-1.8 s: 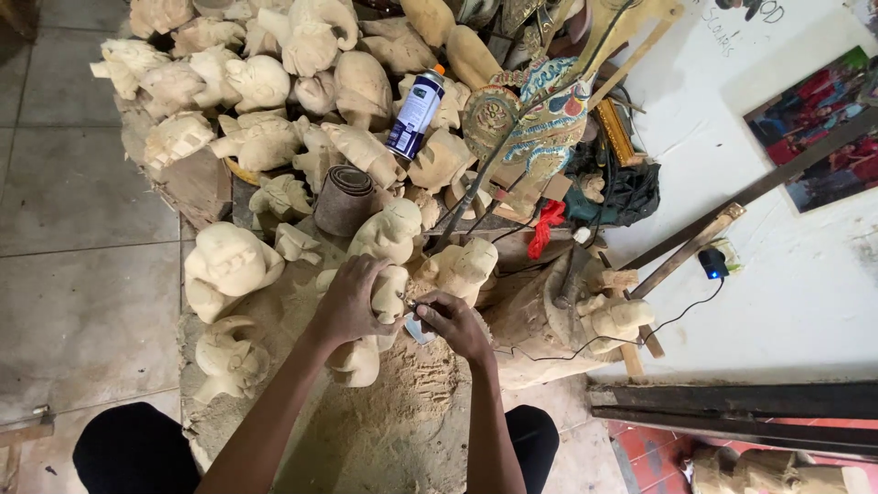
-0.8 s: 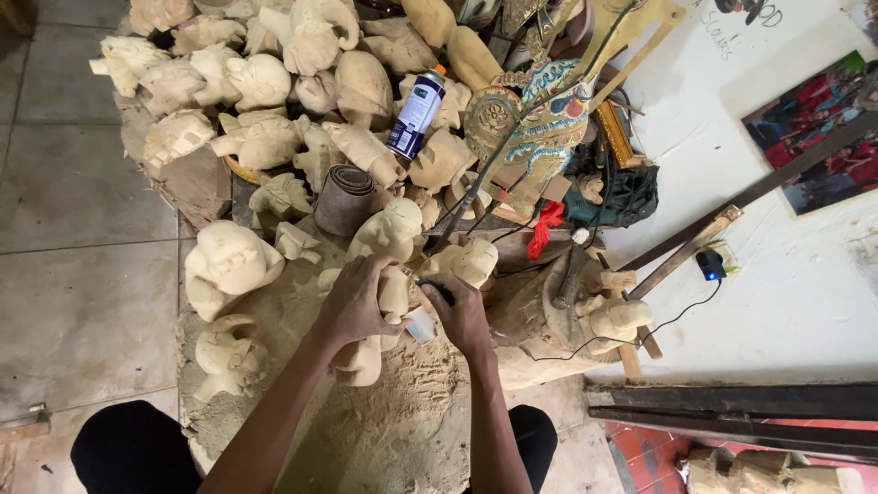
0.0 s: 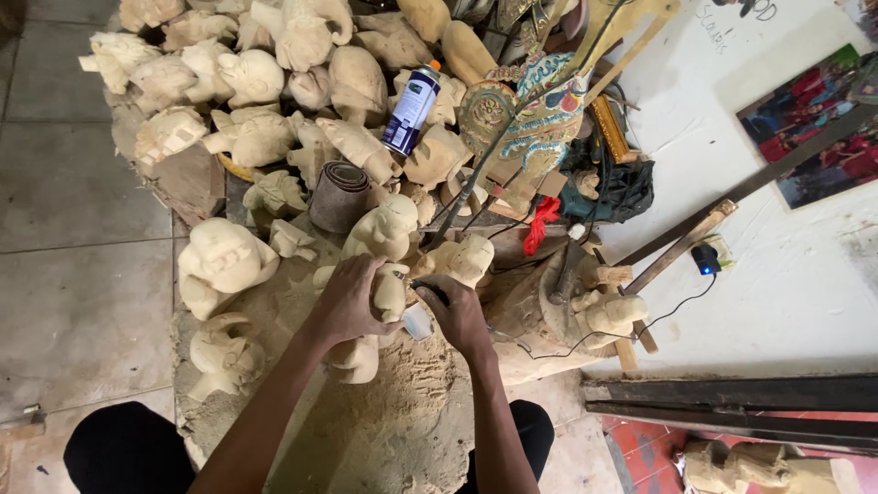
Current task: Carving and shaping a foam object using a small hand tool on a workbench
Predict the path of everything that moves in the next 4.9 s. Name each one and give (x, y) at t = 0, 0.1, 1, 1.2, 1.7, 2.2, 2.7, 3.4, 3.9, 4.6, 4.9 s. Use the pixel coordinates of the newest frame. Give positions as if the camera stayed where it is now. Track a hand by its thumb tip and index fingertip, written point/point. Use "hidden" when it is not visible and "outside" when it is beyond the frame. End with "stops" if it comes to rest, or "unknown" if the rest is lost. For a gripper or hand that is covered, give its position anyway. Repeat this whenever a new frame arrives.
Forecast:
black corded rotary carving tool: (443, 296) (443, 298) (437, 297) (437, 299) (441, 309) (439, 322) (428, 328) stops
right hand: (416, 289)/(419, 280) (417, 291)/(420, 279) (411, 291)/(411, 286) (412, 293)/(413, 288) (417, 300)/(418, 304) (415, 309)/(414, 315) stops

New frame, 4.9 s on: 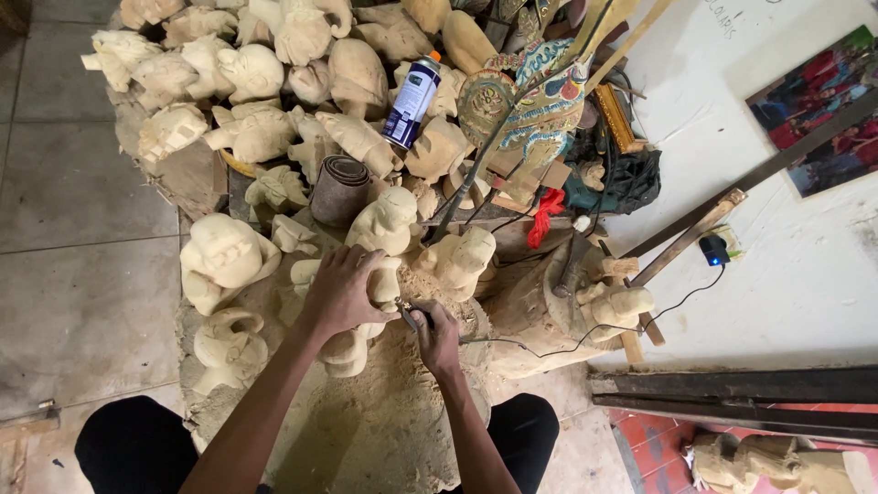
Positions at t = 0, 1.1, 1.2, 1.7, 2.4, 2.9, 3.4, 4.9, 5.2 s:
black corded rotary carving tool: (428, 321) (435, 322) (435, 321) (438, 314) (434, 321) (433, 318) (434, 318) (444, 306) (446, 302)
right hand: (410, 307)/(409, 305) (411, 305)/(413, 302) (411, 306)/(413, 299) (419, 304)/(421, 300) (409, 310)/(410, 306) (411, 308)/(410, 305) (410, 304)/(407, 303) (410, 293)/(417, 289) (412, 292)/(414, 286)

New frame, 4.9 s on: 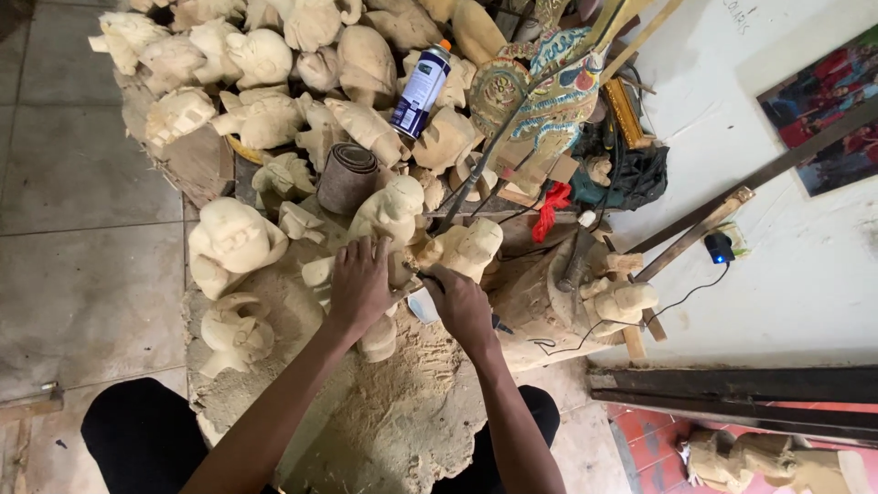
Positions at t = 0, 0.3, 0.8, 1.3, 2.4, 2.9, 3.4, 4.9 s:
black corded rotary carving tool: (451, 296) (454, 292) (452, 285) (452, 277) (461, 285) (458, 288) (459, 288) (457, 300)
left hand: (403, 292)/(387, 238) (403, 292)/(387, 239) (404, 293)/(385, 241) (406, 295)/(388, 241) (404, 298)/(395, 241) (405, 305)/(396, 245) (400, 310)/(400, 249) (398, 311)/(398, 250)
right hand: (417, 283)/(424, 278) (419, 281)/(421, 275) (416, 276)/(418, 272) (416, 268)/(417, 263) (427, 282)/(430, 276) (430, 283)/(431, 277) (432, 285)/(432, 279) (431, 301)/(430, 295)

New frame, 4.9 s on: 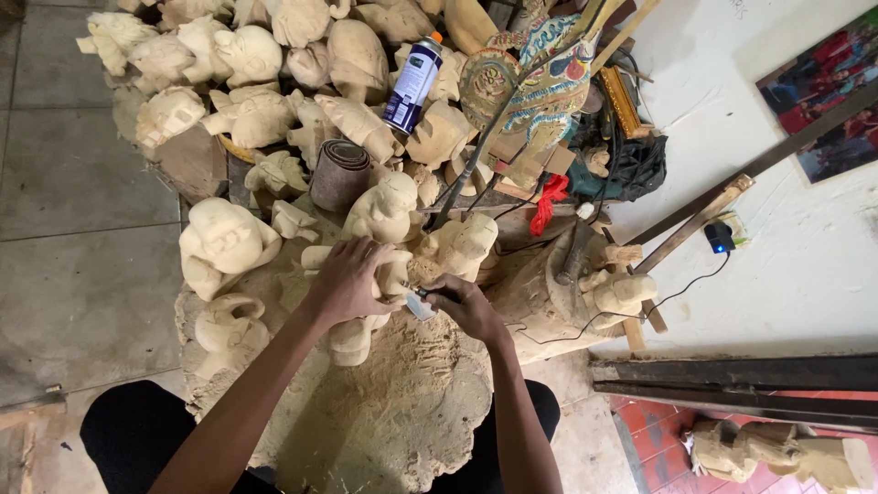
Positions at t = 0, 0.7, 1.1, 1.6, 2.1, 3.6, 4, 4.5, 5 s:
black corded rotary carving tool: (451, 298) (455, 288) (456, 284) (451, 290) (444, 295) (436, 312) (441, 300) (442, 300) (439, 309)
left hand: (393, 310)/(391, 248) (404, 307)/(399, 245) (385, 307)/(368, 244) (386, 304)/(380, 250) (375, 301)/(379, 252) stops
right hand: (425, 299)/(424, 293) (421, 284)/(424, 275) (428, 282)/(428, 273) (418, 286)/(419, 279) (412, 287)/(416, 284) (409, 309)/(413, 305) (410, 292)/(414, 288) (402, 295)/(405, 289) (405, 306)/(404, 299)

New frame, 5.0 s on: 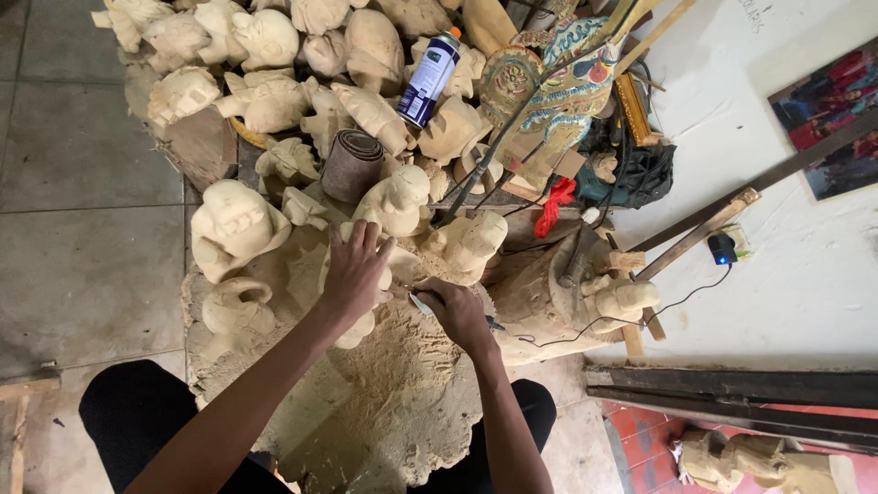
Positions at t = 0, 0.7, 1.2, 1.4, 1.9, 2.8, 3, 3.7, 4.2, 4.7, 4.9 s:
black corded rotary carving tool: (447, 303) (443, 312) (441, 313) (442, 311) (444, 311) (446, 319) (453, 313) (444, 299) (442, 299) (454, 295) (466, 284)
left hand: (382, 292)/(385, 244) (380, 292)/(383, 244) (383, 294)/(385, 244) (382, 294)/(384, 243) (378, 295)/(382, 241) (366, 271)/(386, 244) (365, 273)/(388, 242) (382, 284)/(383, 219) (375, 257)/(355, 220) (376, 260)/(350, 223) (383, 258)/(351, 220)
right hand: (414, 298)/(413, 291) (418, 307)/(420, 303) (415, 303)/(418, 298) (419, 301)/(421, 297) (414, 301)/(417, 297) (407, 306)/(412, 303) (413, 300)/(417, 298) (416, 294)/(419, 289) (414, 293)/(417, 285) (431, 287)/(433, 285) (452, 273)/(451, 272)

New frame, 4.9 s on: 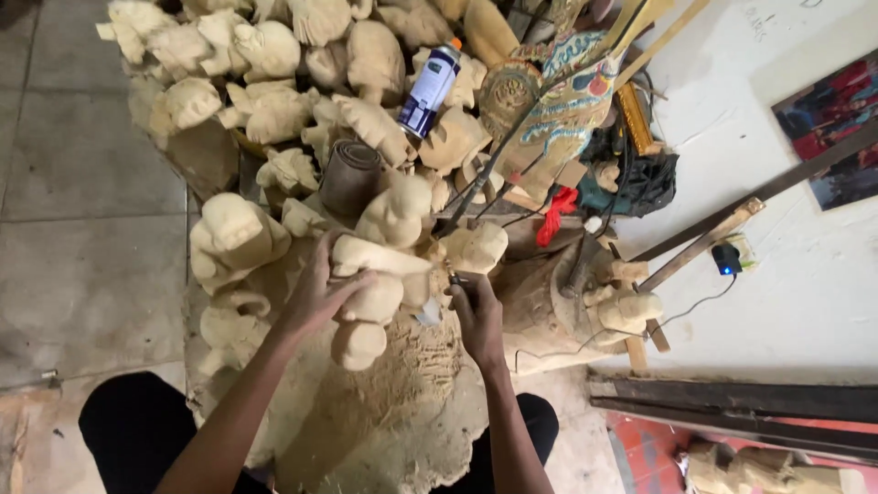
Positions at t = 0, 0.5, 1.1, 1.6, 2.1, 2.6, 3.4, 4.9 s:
pale carved figurine: (376, 291) (390, 270) (391, 259) stops
black corded rotary carving tool: (466, 296) (457, 299) (446, 302) (445, 304) (454, 296) stops
left hand: (382, 272)/(351, 233) (382, 279)/(352, 245) (385, 287)/(364, 233) (395, 268)/(371, 200) (389, 274)/(364, 214) (394, 271)/(371, 212) stops
right hand: (452, 285)/(451, 285) (459, 273)/(461, 261) (454, 273)/(461, 264) (451, 278)/(459, 268) (443, 279)/(444, 276) (433, 282)/(435, 282) (439, 280)/(442, 285) (439, 279)/(447, 271)

